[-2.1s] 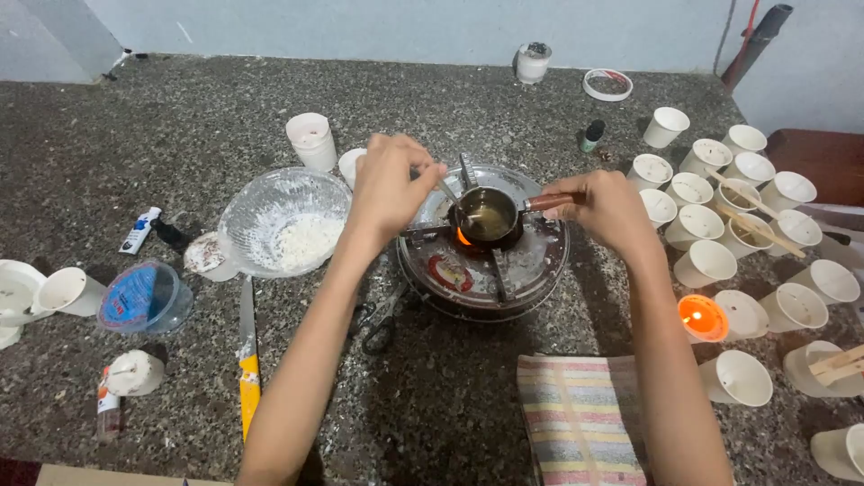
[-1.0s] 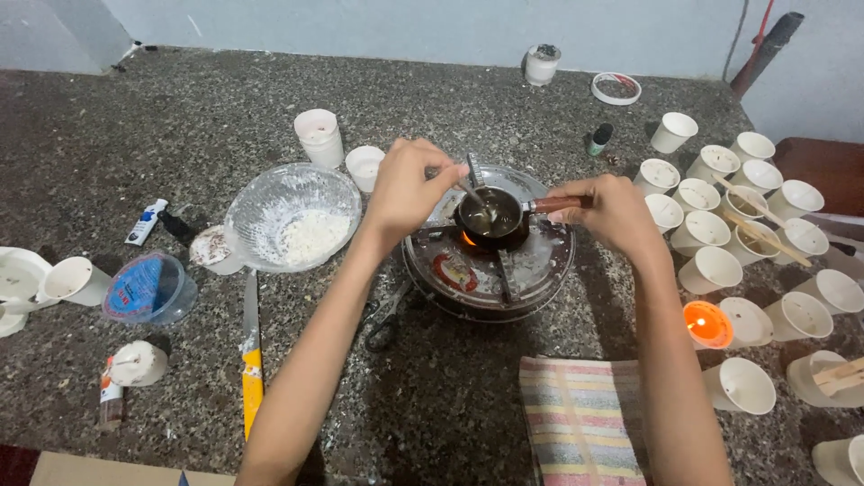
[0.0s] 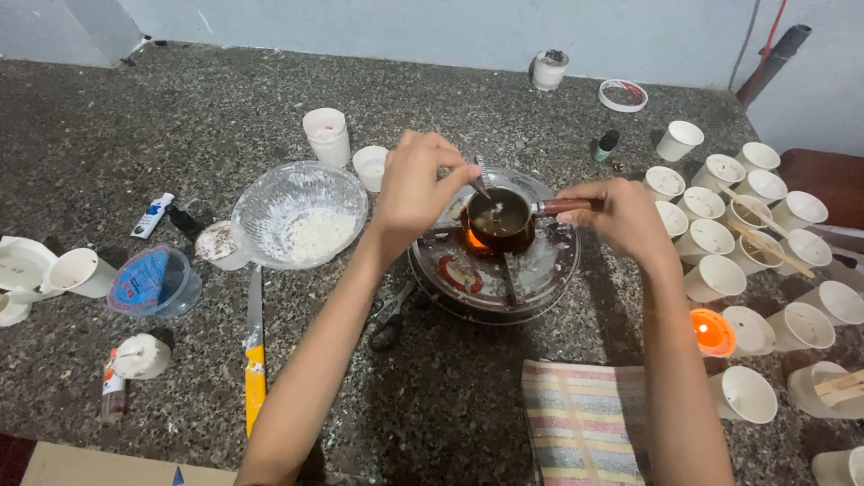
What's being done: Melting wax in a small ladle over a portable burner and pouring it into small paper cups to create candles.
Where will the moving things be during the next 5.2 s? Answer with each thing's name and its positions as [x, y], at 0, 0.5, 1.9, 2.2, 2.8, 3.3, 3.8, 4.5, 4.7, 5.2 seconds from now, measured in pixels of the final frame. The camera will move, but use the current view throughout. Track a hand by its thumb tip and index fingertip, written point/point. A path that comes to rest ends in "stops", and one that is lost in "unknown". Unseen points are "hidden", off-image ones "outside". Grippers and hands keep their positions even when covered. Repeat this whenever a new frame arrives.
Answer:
thin metal stirring spoon: [481, 190] [478, 194] [455, 198] [453, 195] [452, 205] [453, 196] [453, 196] [456, 193] [467, 198] [470, 188]
left hand: [474, 169]/[469, 189] [473, 174]/[465, 193] [447, 178]/[443, 200] [437, 167]/[429, 189] [440, 191]/[424, 214] [437, 180]/[429, 193] [441, 176]/[442, 185] [441, 174]/[440, 186] [459, 182]/[457, 195] [457, 176]/[455, 189]

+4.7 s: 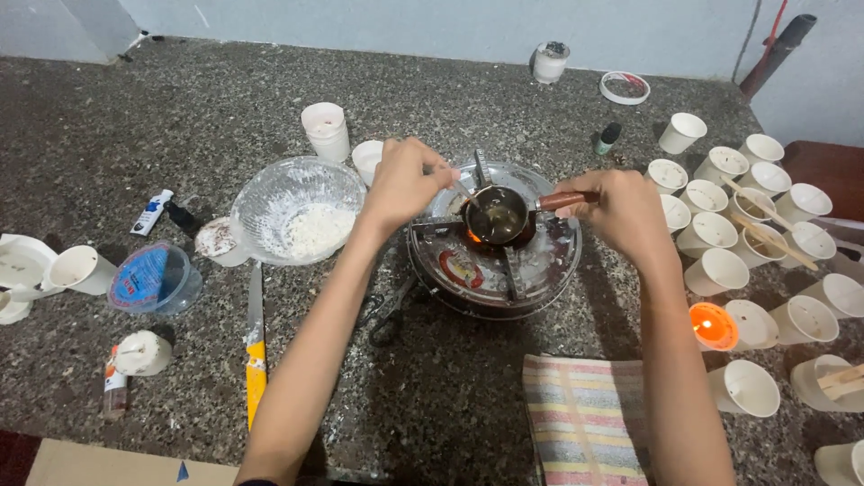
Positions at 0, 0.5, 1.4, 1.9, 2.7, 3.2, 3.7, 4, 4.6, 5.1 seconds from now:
left hand: [457, 177]/[455, 190] [456, 171]/[453, 184] [438, 170]/[435, 189] [442, 179]/[436, 198] [450, 161]/[446, 177] [446, 161]/[440, 175] [449, 161]/[443, 179] [448, 171]/[441, 190] [446, 162]/[440, 179] [451, 158]/[444, 180]

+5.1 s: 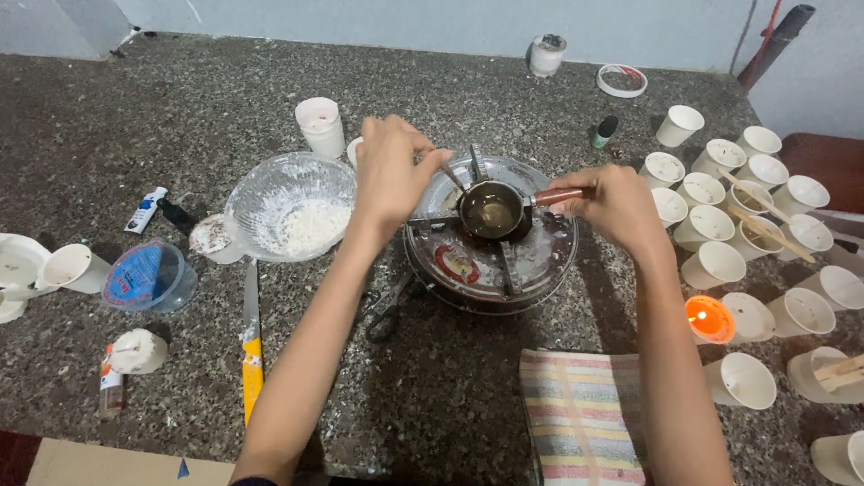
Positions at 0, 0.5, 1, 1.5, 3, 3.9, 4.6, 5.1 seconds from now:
thin metal stirring spoon: [454, 178] [456, 177] [469, 182] [472, 180] [457, 188] [453, 187] [466, 181] [469, 179]
left hand: [447, 153]/[440, 175] [450, 156]/[441, 178] [460, 165]/[451, 187] [462, 163]/[451, 188] [449, 167]/[437, 186] [446, 167]/[434, 184] [458, 166]/[451, 174] [465, 165]/[457, 171]

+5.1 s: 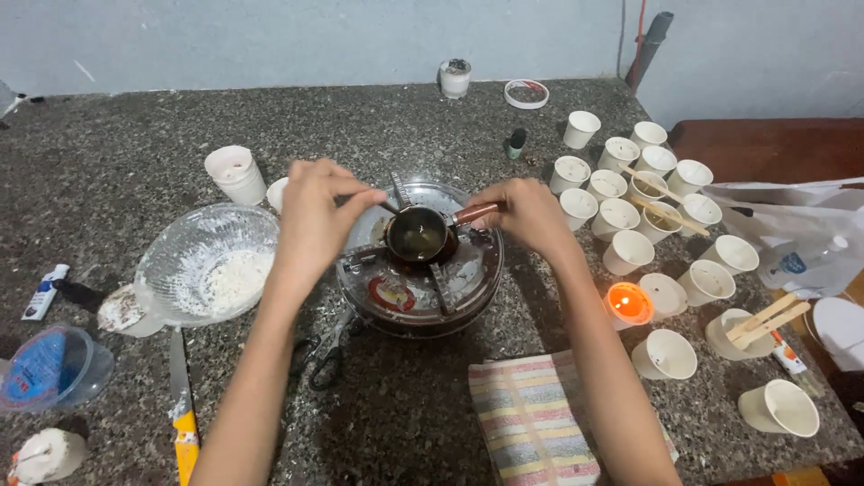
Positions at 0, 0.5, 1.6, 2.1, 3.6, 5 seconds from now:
thin metal stirring spoon: [389, 208] [385, 214] [404, 221] [393, 214] [401, 228] [393, 222]
left hand: [382, 195]/[376, 202] [380, 196]/[370, 205] [393, 206]/[383, 226] [381, 199]/[370, 215] [392, 214]/[386, 226] [385, 205]/[370, 226]

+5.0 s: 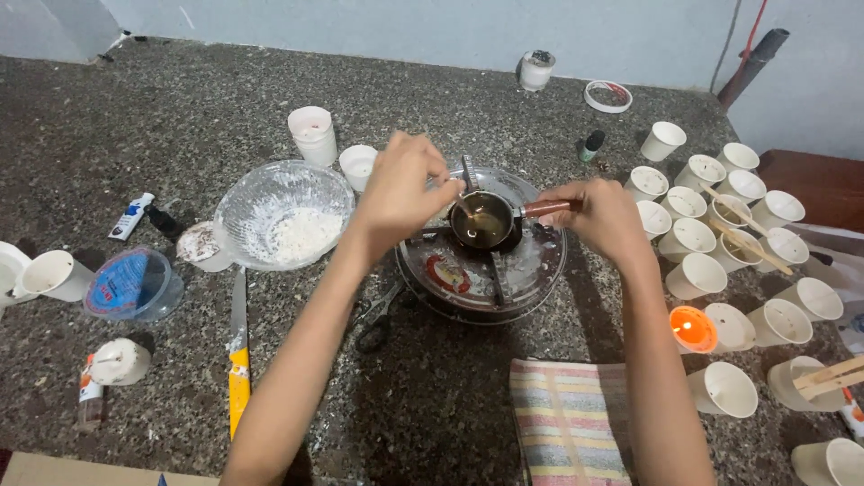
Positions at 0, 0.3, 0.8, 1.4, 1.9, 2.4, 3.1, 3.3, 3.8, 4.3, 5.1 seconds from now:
left hand: [458, 187]/[440, 205] [446, 179]/[431, 202] [439, 182]/[423, 209] [449, 177]/[436, 205] [451, 177]/[438, 206] [456, 180]/[441, 206] [464, 184]/[450, 211] [465, 179]/[452, 203] [461, 179]/[447, 204] [460, 184]/[454, 211] [447, 180]/[436, 201]

